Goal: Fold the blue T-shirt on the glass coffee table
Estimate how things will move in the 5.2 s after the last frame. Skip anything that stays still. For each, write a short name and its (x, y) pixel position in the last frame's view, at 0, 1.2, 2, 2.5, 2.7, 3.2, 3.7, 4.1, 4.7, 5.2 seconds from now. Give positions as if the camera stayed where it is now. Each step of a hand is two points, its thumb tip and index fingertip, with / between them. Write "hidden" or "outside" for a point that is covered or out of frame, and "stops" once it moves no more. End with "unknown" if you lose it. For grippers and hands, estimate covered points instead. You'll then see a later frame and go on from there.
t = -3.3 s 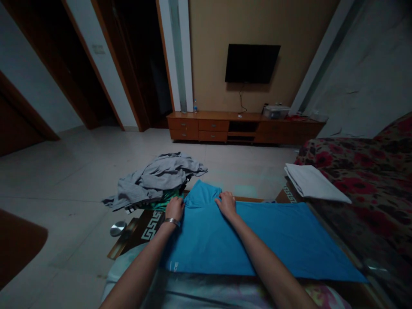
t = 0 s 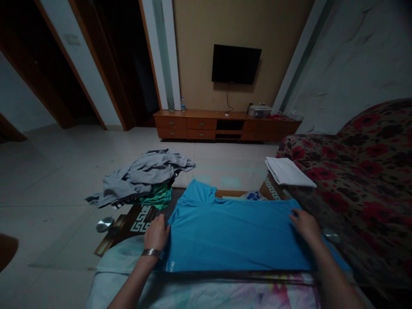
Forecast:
left hand: (168, 225)/(165, 222) (190, 219)/(188, 207) (197, 223)/(198, 207) (196, 223)/(197, 208) (195, 222)/(196, 213) (184, 227)/(187, 220) (176, 206)/(172, 203) (177, 216)/(181, 207) (175, 203)/(178, 204) (179, 208)/(177, 206)

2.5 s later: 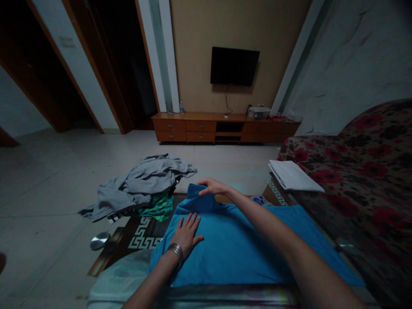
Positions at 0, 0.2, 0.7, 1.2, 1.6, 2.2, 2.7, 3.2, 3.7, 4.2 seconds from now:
blue T-shirt: (245, 245) (250, 247) (251, 249) (251, 244) (252, 243) (253, 248) (254, 248) (254, 248) (243, 246) (240, 243)
left hand: (202, 236)/(201, 219) (200, 236)/(201, 225) (189, 243)/(192, 234) (179, 219)/(174, 215) (181, 230)/(184, 219) (177, 216)/(180, 216) (182, 221)/(180, 217) (180, 226)/(180, 219) (200, 230)/(202, 220) (206, 235)/(207, 221)
right hand: (200, 196)/(195, 192) (211, 224)/(203, 226) (229, 222)/(225, 221) (217, 217)/(217, 208) (227, 222)/(217, 209) (202, 260)/(201, 258) (208, 266)/(208, 266) (203, 264)/(202, 263) (225, 217)/(222, 217) (223, 207)/(223, 206)

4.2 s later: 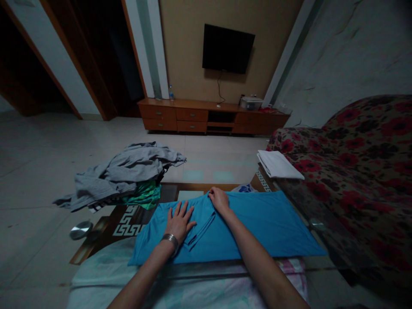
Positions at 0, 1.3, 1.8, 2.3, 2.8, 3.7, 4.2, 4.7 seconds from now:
blue T-shirt: (225, 227) (221, 227) (221, 218) (221, 218) (237, 217) (261, 221) (266, 221) (255, 228)
left hand: (193, 220)/(194, 208) (197, 221)/(197, 206) (203, 224)/(204, 208) (213, 248)/(216, 228) (257, 212)/(257, 204) (298, 190)/(292, 185) (305, 180)/(303, 179) (278, 146)/(265, 152)
right hand: (210, 194)/(210, 193) (231, 203)/(231, 194) (266, 193)/(265, 186) (268, 208)/(268, 199) (319, 227)/(323, 227) (339, 230)/(336, 229) (371, 234)/(363, 230) (353, 236)/(339, 225)

